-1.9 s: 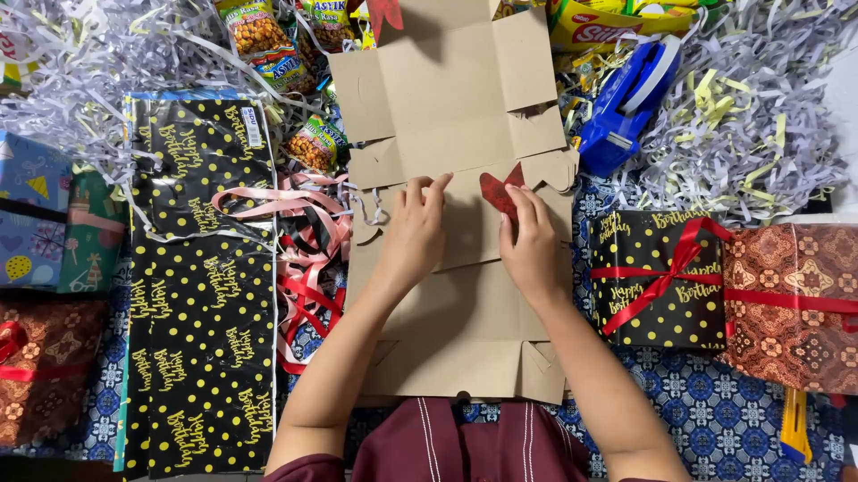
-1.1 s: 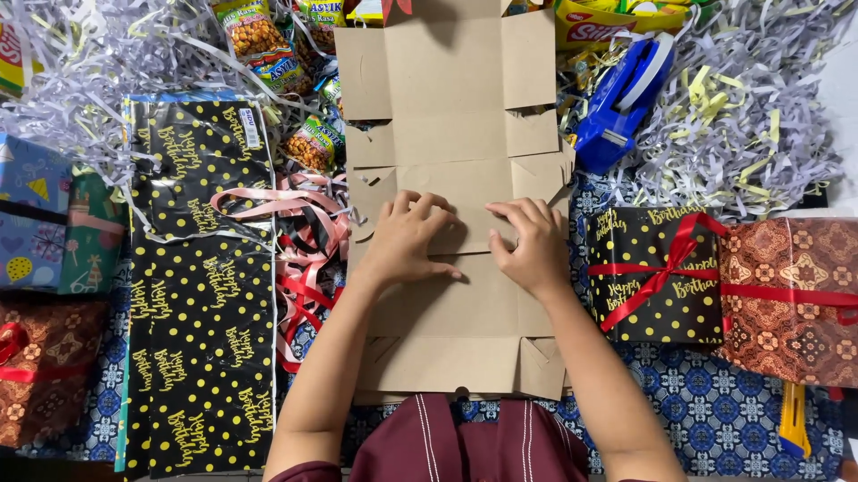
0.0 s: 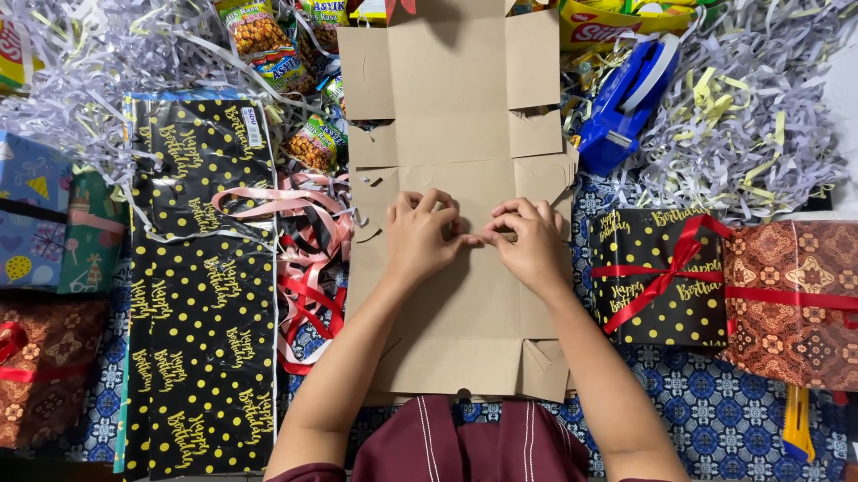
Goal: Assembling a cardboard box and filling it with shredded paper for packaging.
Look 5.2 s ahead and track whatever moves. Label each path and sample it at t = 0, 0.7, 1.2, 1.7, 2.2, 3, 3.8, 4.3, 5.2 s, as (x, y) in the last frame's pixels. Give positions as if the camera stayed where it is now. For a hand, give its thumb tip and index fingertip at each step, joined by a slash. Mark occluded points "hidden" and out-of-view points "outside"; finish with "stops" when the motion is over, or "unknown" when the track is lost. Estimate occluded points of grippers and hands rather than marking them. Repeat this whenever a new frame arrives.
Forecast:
left hand: (463, 241)/(452, 236) (470, 239)/(456, 231) (472, 244)/(453, 231) (460, 241)/(457, 231) (443, 247)/(448, 231) (417, 245)/(435, 218) (436, 258)/(440, 222) (437, 249)/(437, 238) (379, 186)/(383, 194)
right hand: (479, 235)/(491, 234) (490, 234)/(491, 221) (506, 231)/(491, 230) (490, 236)/(475, 240) (491, 237)/(475, 239) (491, 235)/(477, 237) (472, 243)/(472, 236) (472, 242)/(473, 236) (567, 181)/(580, 158)

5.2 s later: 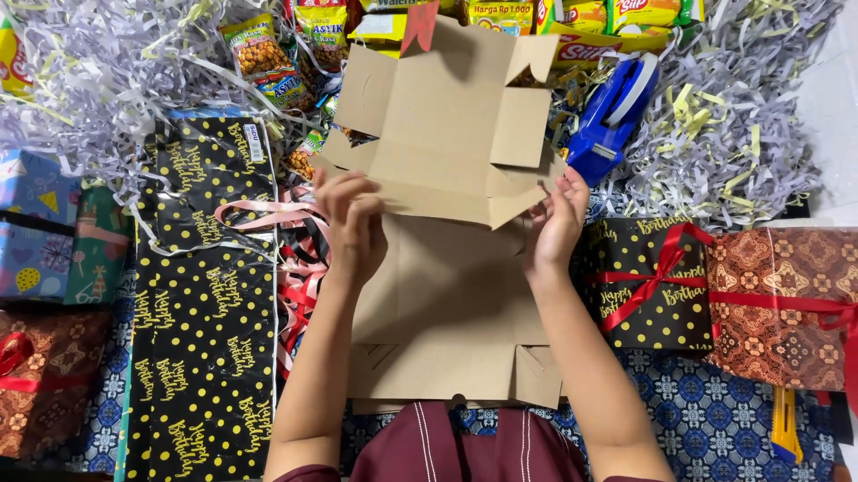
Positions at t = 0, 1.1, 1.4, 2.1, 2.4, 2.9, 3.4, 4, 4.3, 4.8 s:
brown cardboard folding box with red outside: (440, 123) (405, 152) (406, 157) (409, 159) (413, 162) stops
left hand: (378, 199)/(381, 206) (318, 155)/(312, 133) (448, 248)/(433, 201) (443, 206)/(438, 195) (453, 208)/(451, 199) (457, 208)/(443, 200) (471, 213)/(444, 196) (470, 208)/(444, 191) (460, 209)/(440, 196) (452, 203)/(441, 196)
right hand: (557, 193)/(569, 171) (481, 204)/(504, 175) (484, 216)/(523, 210) (543, 196)/(549, 163) (517, 183)/(512, 179) (502, 186)/(508, 183) (507, 194)/(511, 197) (498, 200)/(497, 201) (506, 196)/(486, 184) (502, 201)/(471, 192)

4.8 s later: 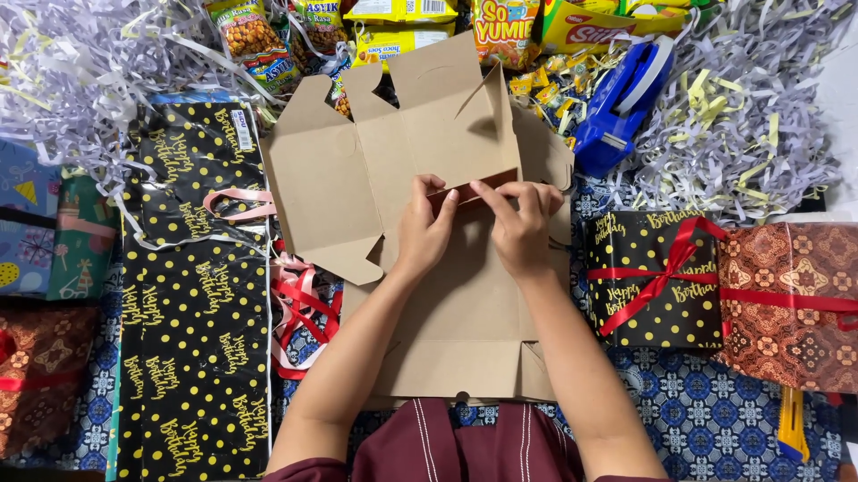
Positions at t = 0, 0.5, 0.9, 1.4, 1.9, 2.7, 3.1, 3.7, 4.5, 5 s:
brown cardboard folding box with red outside: (416, 150) (416, 152) (419, 145) (450, 148) (450, 145) (450, 146) (454, 142) (443, 137) (425, 147) (423, 150)
left hand: (451, 195)/(440, 188) (464, 202)/(450, 192) (473, 210)/(462, 201) (470, 215)/(472, 214) (455, 220)/(455, 217) (469, 230)/(461, 230) (478, 245)/(461, 236) (369, 184)/(399, 160) (477, 241)/(472, 209) (482, 238)/(465, 229)
right hand: (505, 193)/(472, 184) (502, 186)/(484, 175) (504, 190)/(489, 199) (514, 227)/(496, 227) (561, 175)/(584, 151) (557, 143)/(574, 112) (567, 167)/(581, 147) (471, 234)/(536, 189) (516, 196)/(503, 169) (495, 202)/(479, 192)

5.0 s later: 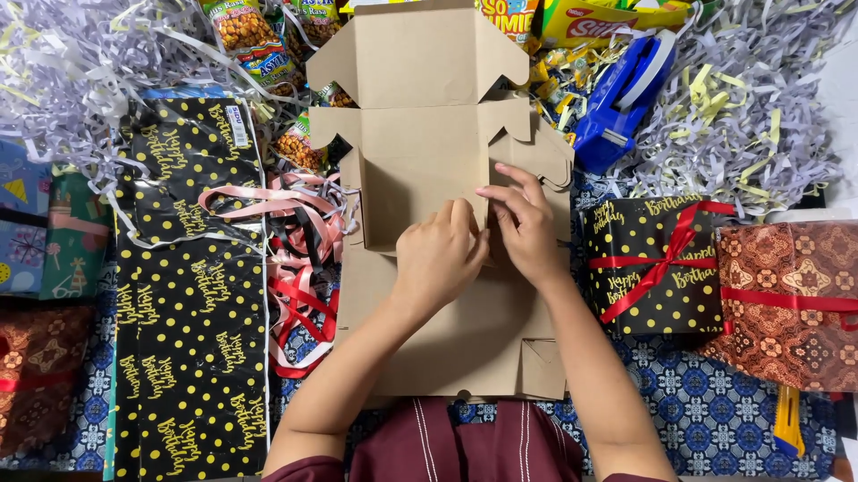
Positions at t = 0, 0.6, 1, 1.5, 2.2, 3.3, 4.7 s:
brown cardboard folding box with red outside: (422, 147) (420, 136) (428, 130) (432, 126) (431, 121) (436, 124) (440, 123)
left hand: (482, 237)/(465, 228) (449, 255)/(458, 248) (439, 270)/(445, 260) (460, 251)/(435, 222) (415, 229)/(412, 225) (414, 222)/(418, 203) (453, 206)/(449, 204)
right hand: (495, 200)/(479, 190) (480, 180)/(483, 193) (447, 189)/(462, 189) (449, 189)/(445, 195) (466, 185)/(434, 185) (453, 212)/(443, 196) (477, 177)/(467, 163)

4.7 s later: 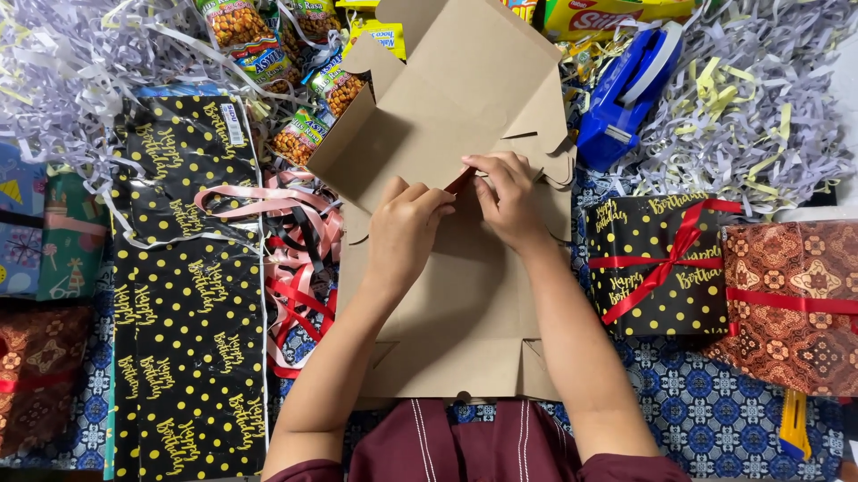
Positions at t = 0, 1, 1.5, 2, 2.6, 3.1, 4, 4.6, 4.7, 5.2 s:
brown cardboard folding box with red outside: (438, 120) (441, 118) (440, 114) (438, 116) (434, 119) (433, 119) (425, 122) (435, 123) (450, 124) (474, 156)
left hand: (452, 205)/(448, 203) (422, 211)/(414, 211) (445, 205)/(439, 208) (437, 198)/(429, 201) (442, 197)/(434, 201) (446, 199)/(440, 199) (437, 193)/(443, 182) (333, 170)/(333, 141) (355, 172)/(360, 147) (341, 185)/(332, 167)
right hand: (477, 175)/(466, 161) (528, 177)/(505, 177) (476, 185)/(479, 178) (468, 189)/(479, 184) (454, 191)/(452, 174) (467, 173)/(467, 182) (465, 182)/(452, 192) (462, 187)/(478, 192) (493, 178)/(491, 178) (559, 154)/(538, 142)

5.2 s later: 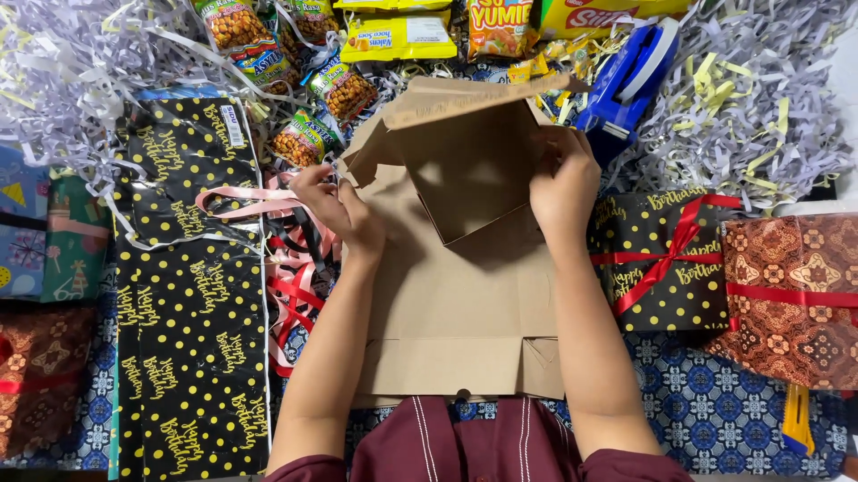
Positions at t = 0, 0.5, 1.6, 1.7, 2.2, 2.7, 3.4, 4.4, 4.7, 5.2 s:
brown cardboard folding box with red outside: (472, 154) (478, 151) (478, 137) (482, 130) (479, 124) (471, 125) stops
left hand: (340, 185)/(331, 167) (382, 183)/(396, 175) (397, 195)/(379, 148) (400, 198)/(396, 164) (448, 204)/(444, 180) (449, 200)/(441, 179) (458, 200)/(458, 180) (455, 202)/(447, 197) (454, 202)/(448, 195) (455, 207)/(451, 203)
right hand: (556, 151)/(535, 139) (519, 144)/(523, 119) (479, 143)/(451, 101) (479, 128)/(450, 94) (449, 133)/(419, 103) (472, 218)/(477, 203) (476, 207)/(472, 206) (480, 215)/(476, 214) (479, 214)/(475, 213) (481, 214)/(481, 216)

